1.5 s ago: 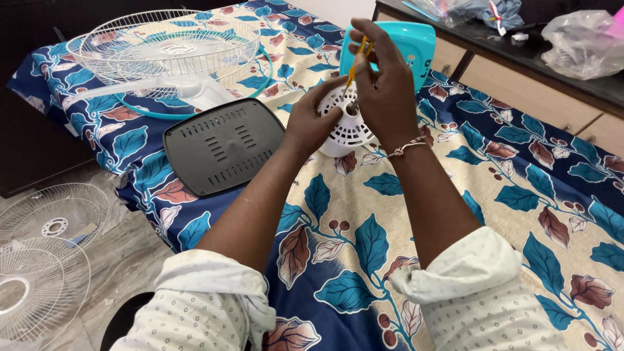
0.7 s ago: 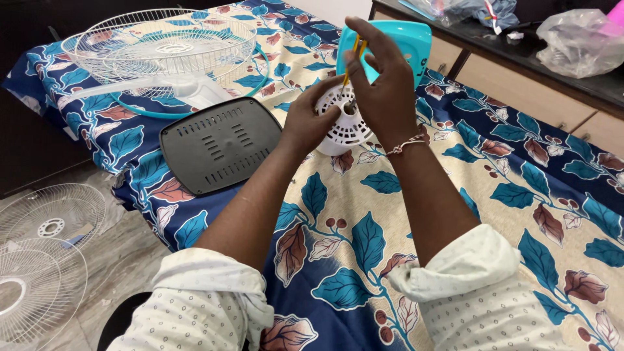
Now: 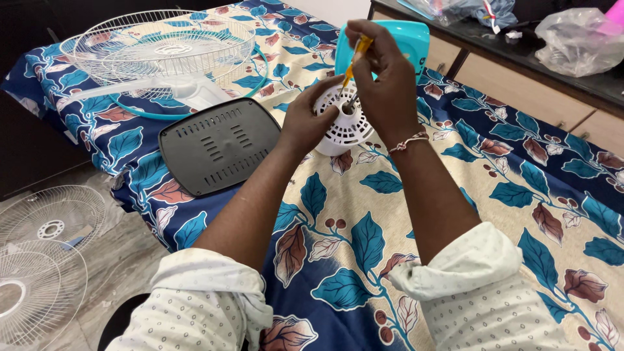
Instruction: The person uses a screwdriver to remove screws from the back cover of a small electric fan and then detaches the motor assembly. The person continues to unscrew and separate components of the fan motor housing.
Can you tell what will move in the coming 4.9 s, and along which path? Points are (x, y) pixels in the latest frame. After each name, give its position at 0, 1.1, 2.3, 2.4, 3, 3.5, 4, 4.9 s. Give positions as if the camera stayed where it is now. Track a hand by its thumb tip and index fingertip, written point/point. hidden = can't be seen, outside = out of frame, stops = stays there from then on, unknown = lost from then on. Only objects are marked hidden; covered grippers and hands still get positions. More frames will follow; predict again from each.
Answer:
yellow-handled screwdriver: (353, 64) (390, 66) (362, 67) (361, 66) (362, 66) (366, 69) (394, 38) (363, 71)
white fan motor housing: (343, 121) (348, 119) (339, 114) (338, 114) (338, 114) (346, 115) (348, 105) (343, 112)
left hand: (333, 112)/(341, 78) (337, 108)/(347, 79) (298, 144)/(300, 141) (297, 162)/(300, 159) (291, 138)/(298, 134) (363, 145)/(354, 79) (357, 138)/(343, 79) (358, 138)/(340, 78)
right hand: (353, 46)/(351, 18) (386, 67)/(390, 38) (367, 82)/(362, 54) (368, 81)/(362, 54) (368, 82)/(363, 54) (361, 75)/(362, 54) (384, 35)/(389, 21) (356, 52)/(369, 33)

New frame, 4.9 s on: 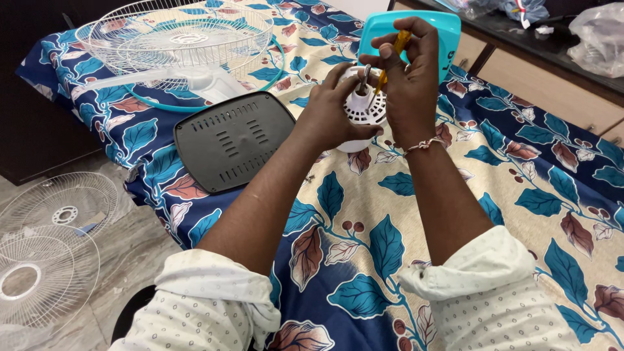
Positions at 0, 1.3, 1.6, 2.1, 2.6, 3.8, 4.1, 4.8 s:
yellow-handled screwdriver: (388, 68) (375, 73) (375, 69) (373, 70) (374, 74) (384, 71) (387, 71) (390, 71)
right hand: (382, 47)/(397, 27) (360, 59)/(376, 30) (372, 52)/(371, 21) (370, 56)/(376, 22) (374, 57)/(378, 28) (384, 48)/(383, 22) (393, 53)/(398, 20) (383, 66)/(402, 28)

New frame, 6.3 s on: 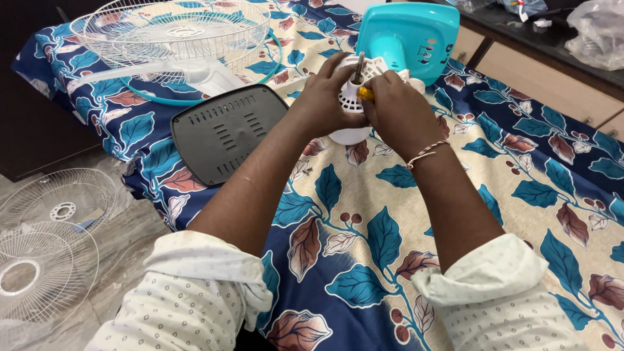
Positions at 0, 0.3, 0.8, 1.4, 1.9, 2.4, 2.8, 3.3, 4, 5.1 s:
yellow-handled screwdriver: (365, 94) (363, 94) (368, 97) (366, 100) (345, 164) (321, 161) (354, 147) (412, 55) (392, 45) (384, 36)
left hand: (369, 126)/(359, 66) (369, 125)/(359, 66) (368, 128)/(359, 67) (365, 127)/(357, 68) (372, 126)/(358, 71) (371, 126)/(357, 66) (368, 123)/(357, 66) (380, 113)/(358, 64) stops
right hand: (363, 100)/(372, 92) (363, 102)/(373, 90) (366, 103)/(370, 92) (360, 109)/(368, 96) (338, 162)/(344, 153) (316, 169)/(312, 153) (340, 145)/(350, 136) (433, 9)/(416, 14) (411, 14)/(398, 15) (377, 15)/outside

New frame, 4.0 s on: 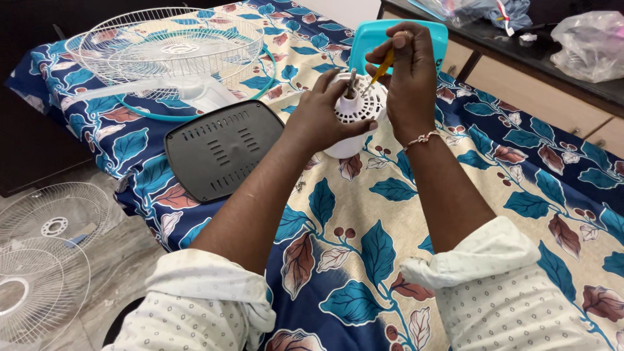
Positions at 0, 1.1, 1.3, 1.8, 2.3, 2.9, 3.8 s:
yellow-handled screwdriver: (383, 66) (375, 58) (373, 57) (381, 48) (378, 51) (379, 53) (377, 60)
right hand: (401, 38)/(388, 38) (368, 38)/(372, 16) (369, 39)/(366, 19) (358, 49)/(377, 16) (373, 47)/(377, 7) (370, 51)/(378, 16) (374, 55)/(374, 16)

